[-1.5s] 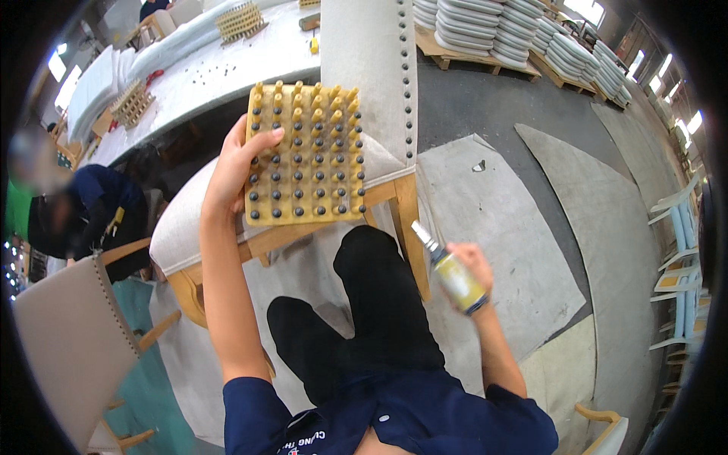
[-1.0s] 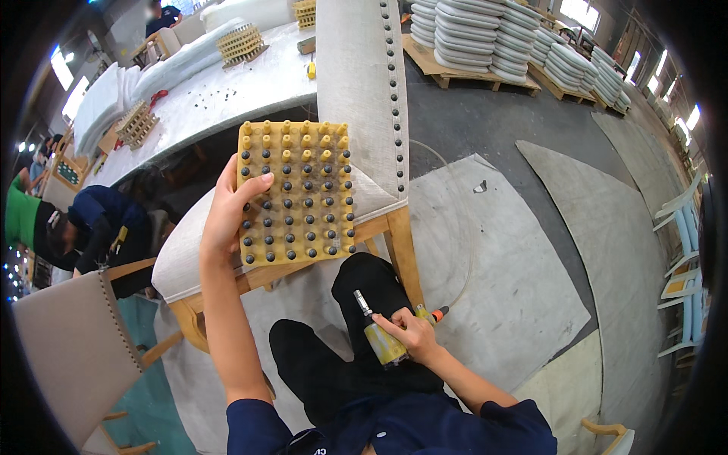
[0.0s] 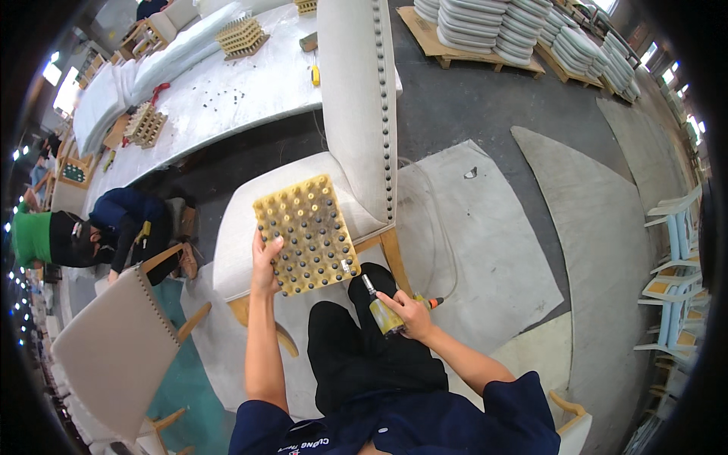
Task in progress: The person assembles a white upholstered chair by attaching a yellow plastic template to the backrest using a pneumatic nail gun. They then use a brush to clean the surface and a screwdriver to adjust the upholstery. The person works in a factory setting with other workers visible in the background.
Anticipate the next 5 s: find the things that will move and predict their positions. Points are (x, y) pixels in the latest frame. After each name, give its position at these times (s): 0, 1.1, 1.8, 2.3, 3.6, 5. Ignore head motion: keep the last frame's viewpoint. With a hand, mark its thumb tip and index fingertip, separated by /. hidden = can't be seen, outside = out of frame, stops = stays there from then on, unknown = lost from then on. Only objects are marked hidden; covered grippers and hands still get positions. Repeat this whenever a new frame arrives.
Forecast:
yellow plastic tack tray: (307, 234) (354, 363) (232, 167) (258, 88) (280, 96) (283, 94)
pneumatic nail gun: (384, 313) (543, 345) (554, 266) (505, 131) hidden hidden
cloth-wrapped wooden mallet: (308, 42) (308, 42) (308, 42) (308, 42) (313, 43) (494, 131)
left hand: (283, 240)/(276, 216) (317, 400)/(281, 358) (201, 188)/(201, 190) (243, 90)/(238, 100) (273, 92)/(261, 110) (387, 276)/(359, 286)
right hand: (393, 312)/(377, 292) (540, 349)/(542, 321) (546, 280)/(548, 259) (494, 135)/(499, 130) (330, 71)/(326, 66) (458, 173)/(458, 166)

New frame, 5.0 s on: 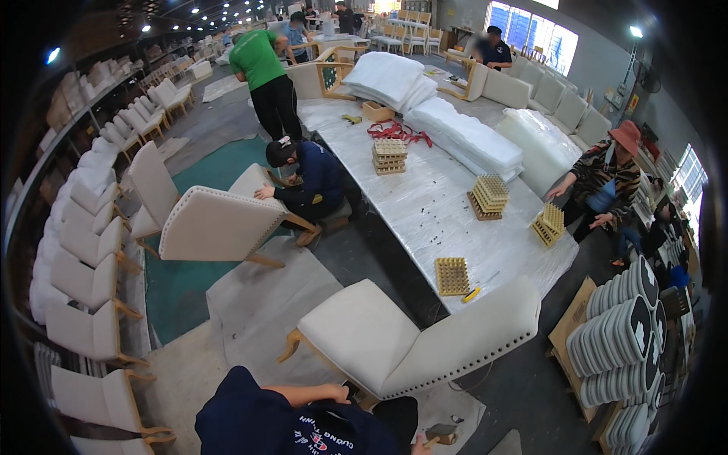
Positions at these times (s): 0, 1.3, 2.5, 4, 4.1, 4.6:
cloth-wrapped wooden mallet: (440, 435) (435, 433) (527, 380) (535, 390) (530, 393) (534, 378)
left hand: (353, 408)/(343, 394) (356, 398)/(358, 394) (490, 362)/(500, 318) (488, 363)/(498, 318) (491, 364)/(501, 320) (485, 360)/(494, 317)
right hand: (421, 422)/(428, 419) (414, 436)/(424, 432) (495, 389)/(479, 395) (505, 387)/(490, 386) (503, 381)/(491, 383) (500, 383)/(485, 382)

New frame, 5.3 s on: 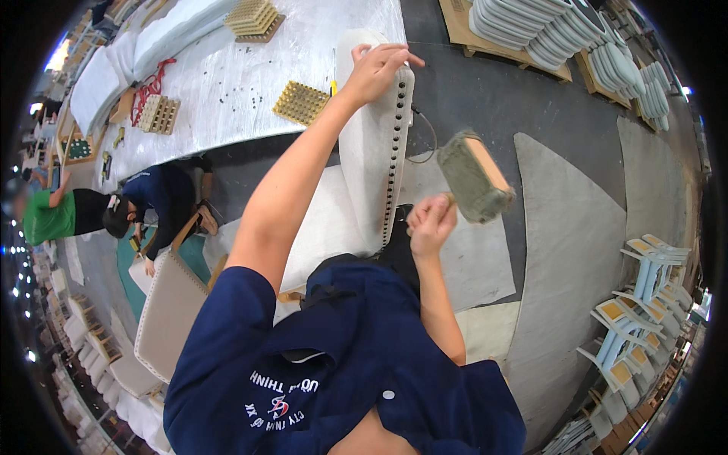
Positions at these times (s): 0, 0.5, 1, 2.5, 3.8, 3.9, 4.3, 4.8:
cloth-wrapped wooden mallet: (474, 177) (476, 175) (495, 200) (476, 182) (426, 177) (375, 246) (389, 191) (338, 254)
right hand: (441, 192)/(429, 208) (432, 185)/(418, 192) (438, 183)/(421, 186) (430, 189)/(423, 202) (409, 197)/(417, 194) (401, 204)/(409, 201) (395, 198)/(405, 194) (380, 217)/(387, 216)

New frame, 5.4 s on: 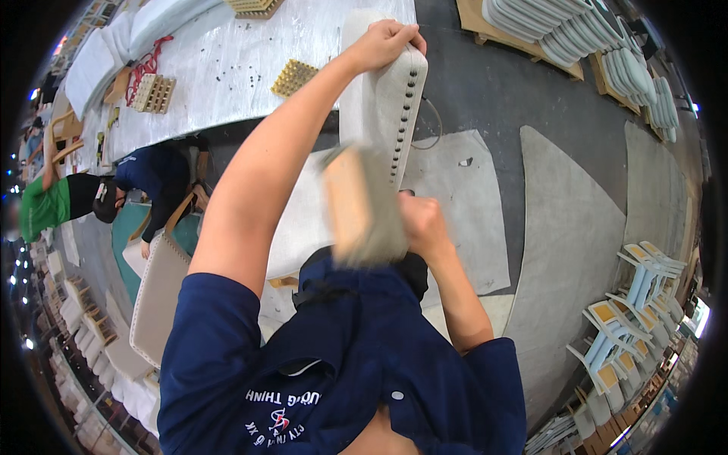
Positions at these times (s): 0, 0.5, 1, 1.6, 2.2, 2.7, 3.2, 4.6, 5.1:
cloth-wrapped wooden mallet: (363, 207) (441, 184) (492, 195) (462, 168) (484, 217) (427, 138) (501, 242) (440, 170) (450, 205)
left hand: (419, 27)/(422, 53) (415, 26)/(417, 52) (417, 102)/(377, 44) (366, 189)/(347, 159) (422, 41)/(425, 50) (423, 37)/(431, 46) (422, 35)/(432, 44) (413, 35)/(422, 47) (409, 33)/(424, 41)
right hand: (393, 212)/(396, 208) (438, 219)/(441, 220) (479, 225)/(471, 236) (449, 198)/(444, 210) (430, 212)/(419, 219) (412, 174)/(408, 190) (431, 205)/(427, 206) (410, 199)/(407, 205) (430, 227)/(425, 240)

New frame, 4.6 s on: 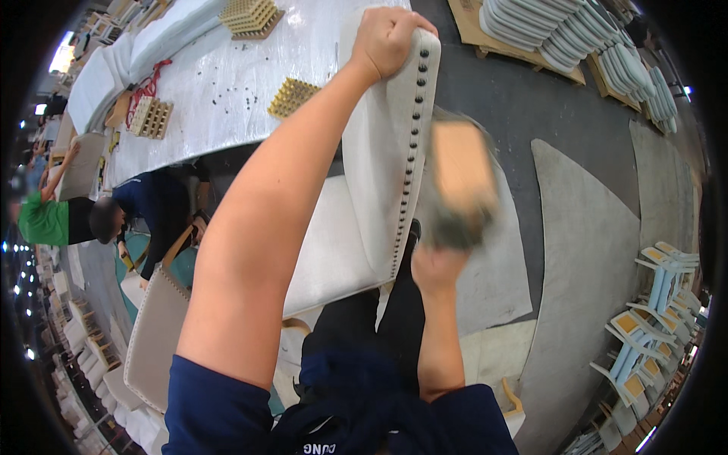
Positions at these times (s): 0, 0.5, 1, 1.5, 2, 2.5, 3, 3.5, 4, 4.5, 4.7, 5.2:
cloth-wrapped wooden mallet: (461, 182) (473, 226) (458, 257) (452, 195) (436, 280) (416, 222) (449, 201) (515, 282) (463, 174) (502, 287) (499, 258) (447, 193)
left hand: (414, 16)/(425, 34) (410, 15)/(427, 28) (399, 233)/(354, 188) (388, 267)/(354, 217) (390, 269)/(362, 219) (383, 262)/(355, 215) (389, 268)/(355, 218) stops
right hand: (427, 221)/(423, 230) (452, 255)/(445, 271) (443, 284)/(442, 295) (433, 238)/(433, 239) (422, 225)/(429, 210) (408, 234)/(416, 228) (432, 240)/(426, 261) (432, 251)/(434, 246) (441, 217)/(442, 240) (435, 242)/(431, 251) (429, 248)/(424, 260) (430, 242)/(428, 264)

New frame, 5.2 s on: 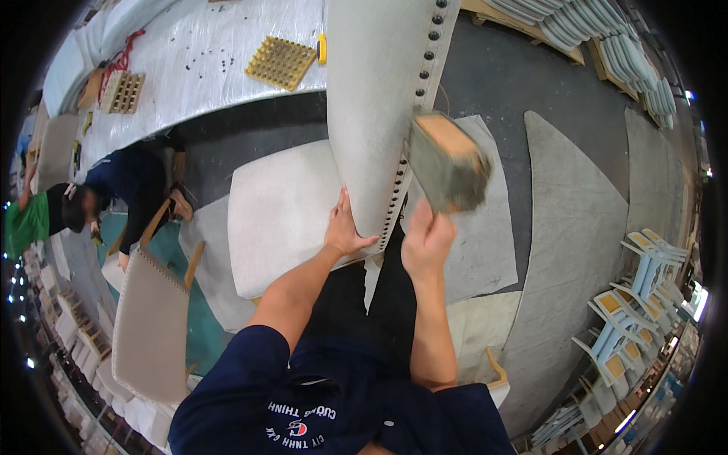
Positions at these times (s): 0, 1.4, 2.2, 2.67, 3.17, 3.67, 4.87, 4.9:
cloth-wrapped wooden mallet: (448, 163) (529, 261) (461, 221) (510, 295) (460, 183) (471, 233) (442, 193) (450, 205)
right hand: (428, 218)/(425, 241) (445, 245)/(427, 261) (425, 252)/(422, 265) (431, 253)/(427, 260) (430, 222)/(421, 239) (431, 253)/(427, 265) (420, 229)/(424, 246) (421, 240)/(424, 255)

